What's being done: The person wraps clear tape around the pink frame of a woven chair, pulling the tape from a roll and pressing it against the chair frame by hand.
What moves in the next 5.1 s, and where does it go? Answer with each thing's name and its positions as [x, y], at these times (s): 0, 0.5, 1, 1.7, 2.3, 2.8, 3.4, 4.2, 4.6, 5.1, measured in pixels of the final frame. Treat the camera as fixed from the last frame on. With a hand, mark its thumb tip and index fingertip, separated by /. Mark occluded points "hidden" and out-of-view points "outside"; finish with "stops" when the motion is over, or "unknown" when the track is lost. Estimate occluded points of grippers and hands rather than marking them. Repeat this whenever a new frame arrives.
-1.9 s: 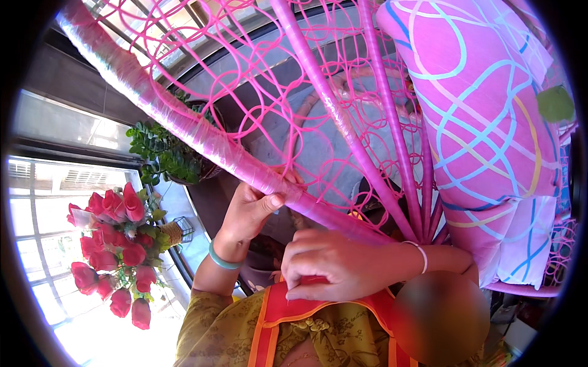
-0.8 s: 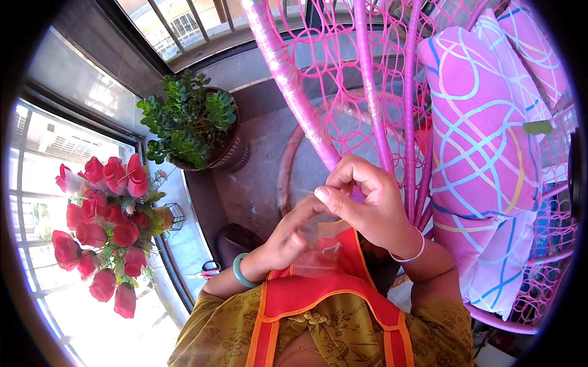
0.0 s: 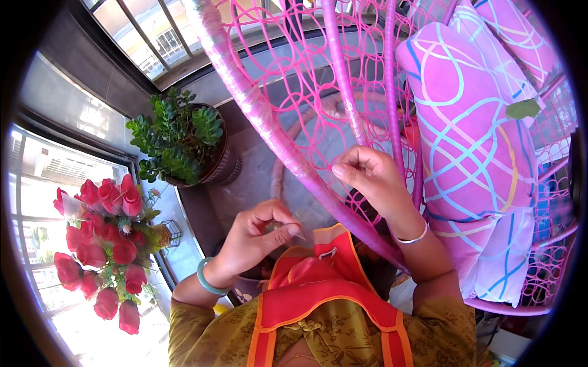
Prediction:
strip of clear tape: [312, 207] [299, 192] [290, 184] [294, 149] [302, 140] [304, 135] [307, 136] [320, 120] [319, 117] [316, 115]
pink woven hanging chair: [400, 124] [400, 124] [400, 124] [409, 131] [405, 130] [412, 134] [407, 128] [413, 131] [412, 132] [409, 125]
left hand: [295, 231]/[295, 231] [283, 209]/[274, 210] [273, 199]/[264, 202] [280, 147]/[275, 153] [284, 139]/[281, 143] [299, 127]/[297, 128] [291, 127]/[293, 124] [313, 113]/[318, 111] stops
right hand: [335, 169]/[338, 171] [325, 161]/[328, 166] [317, 157]/[322, 160] [311, 144]/[315, 143] [321, 138]/[330, 128] [312, 144]/[322, 123] [339, 144]/[337, 139] [343, 132]/[342, 134] [339, 133]/[338, 130] [332, 137]/[336, 125]

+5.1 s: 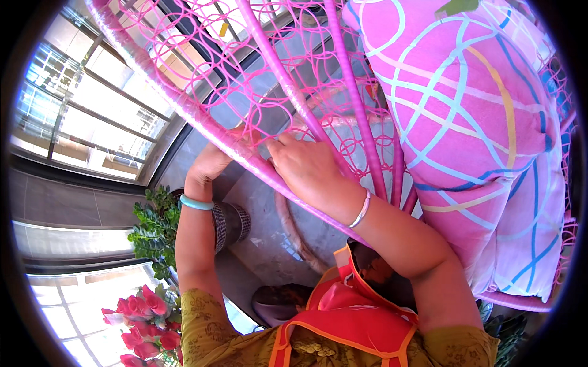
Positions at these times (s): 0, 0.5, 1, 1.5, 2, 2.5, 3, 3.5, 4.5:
strip of clear tape: [254, 149] [253, 148] [263, 147] [275, 145] [281, 145] [283, 152] [284, 170] [278, 169] [248, 177]
pink woven hanging chair: [354, 101] [353, 104] [358, 104] [362, 102] [363, 102] [361, 101] [354, 104] [357, 97] [389, 107]
left hand: [252, 147]/[257, 140] [255, 154]/[259, 147] [257, 148]/[265, 137] [262, 147]/[271, 134] [259, 146]/[275, 135] [273, 147]/[280, 140] [265, 171]/[273, 157] [266, 175]/[272, 162] [267, 170]/[270, 144]
right hand: [280, 162]/[278, 147] [284, 161]/[278, 141] [294, 157]/[287, 135] [303, 154]/[288, 130] [302, 150]/[294, 127] [306, 155]/[290, 128] [305, 159]/[281, 144] [298, 160]/[292, 159] [269, 188]/[281, 171]

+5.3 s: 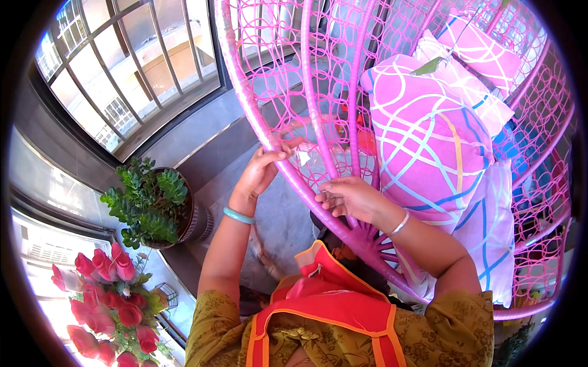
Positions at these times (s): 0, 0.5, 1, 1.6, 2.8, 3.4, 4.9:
strip of clear tape: [308, 167] [316, 154] [329, 151] [333, 150] [337, 122] [334, 113] [330, 103]
pink woven hanging chair: [386, 133] [386, 129] [383, 127] [381, 125] [396, 112] stops
left hand: [284, 155]/[286, 152] [288, 148]/[291, 144] [289, 151]/[293, 147] [287, 158]/[291, 152] [300, 121]/[295, 103] [357, 106]/[362, 103] [352, 88]/[352, 86]
right hand: [328, 181]/[323, 192] [348, 165]/[346, 157] [369, 147]/[373, 144] [388, 147]/[391, 142] [375, 115]/[382, 110] [367, 89]/[368, 94] [358, 96]/[353, 93]

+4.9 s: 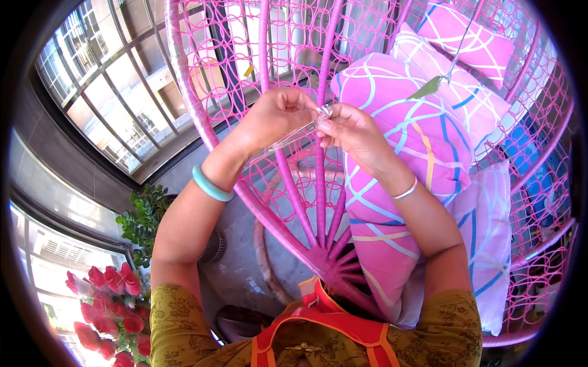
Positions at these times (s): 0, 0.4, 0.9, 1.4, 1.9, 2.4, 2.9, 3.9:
strip of clear tape: [296, 134] [305, 125] [306, 114] [304, 107] [290, 123] [287, 119] stops
pink woven hanging chair: [358, 142] [358, 142] [358, 142] [358, 142] [358, 142] [343, 142] stops
left hand: [316, 115]/[317, 113] [313, 113]/[315, 112] [306, 106]/[309, 106] [304, 102]/[306, 101] [248, 110]/[246, 105] [248, 152]/[241, 142] [246, 138]/[243, 134] [249, 143]/[242, 141]
right hand: [324, 123]/[321, 119] [325, 112]/[328, 111] [310, 117]/[310, 113] [305, 103]/[312, 98] [324, 105]/[328, 105] [326, 96]/[329, 100] stops

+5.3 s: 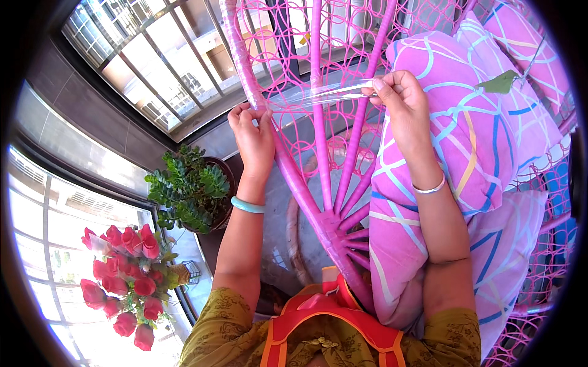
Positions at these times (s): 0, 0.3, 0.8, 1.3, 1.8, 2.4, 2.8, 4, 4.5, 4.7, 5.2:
strip of clear tape: [320, 97] [315, 101] [312, 106] [313, 104] [309, 111] [300, 119] [248, 143] [232, 180] [238, 178] [240, 179] [229, 191]
pink woven hanging chair: [386, 133] [384, 135] [385, 135] [381, 135] [373, 140] [378, 141] [390, 139] [350, 120] [353, 117] [353, 121] [350, 122]
left hand: [269, 112]/[260, 116] [267, 116]/[260, 121] [267, 117]/[258, 122] [262, 112]/[253, 113] [257, 126]/[249, 126] [263, 132]/[256, 122] [264, 131]/[258, 129] [246, 152]/[253, 149] [249, 164]/[254, 151] [250, 163]/[256, 148] [251, 166]/[254, 154]
right hand: [377, 81]/[380, 82] [374, 86]/[379, 88] [366, 93]/[374, 96] [369, 84]/[375, 88] [371, 88]/[375, 92] [356, 91]/[360, 94] [224, 168]/[231, 165] [184, 216]/[187, 212] [201, 211]/[199, 206] [212, 224]/[206, 219] [228, 231]/[236, 221]

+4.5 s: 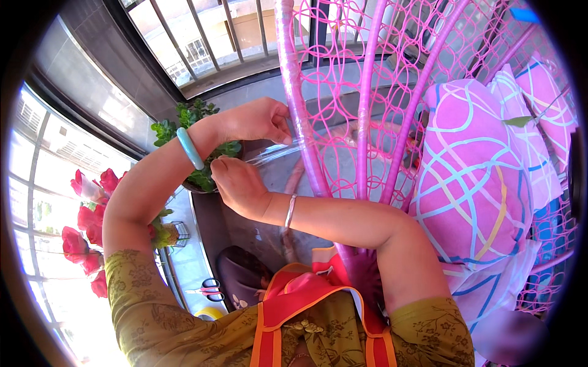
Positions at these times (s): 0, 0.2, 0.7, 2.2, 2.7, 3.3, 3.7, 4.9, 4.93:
strip of clear tape: [271, 153] [272, 155] [257, 164] [282, 154] [282, 154] [297, 163] [308, 173] [289, 167] [288, 166]
pink woven hanging chair: [423, 138] [421, 141] [422, 141] [447, 89] [440, 92] [454, 106] [443, 121] [427, 123] [425, 120]
left hand: [289, 142]/[294, 130] [288, 141]/[297, 128] [288, 145]/[294, 133] [311, 134]/[319, 113] [305, 135]/[316, 118] [315, 189]/[313, 175] [302, 186]/[301, 169] [247, 182]/[248, 178] [246, 181]/[247, 177]
right hand: [219, 178]/[219, 172] [227, 194]/[223, 187] [258, 211]/[267, 201] [312, 131]/[319, 86] [309, 136]/[314, 115] [326, 149]/[332, 117] [320, 162]/[322, 123] [306, 155]/[313, 121] [305, 155]/[313, 121]

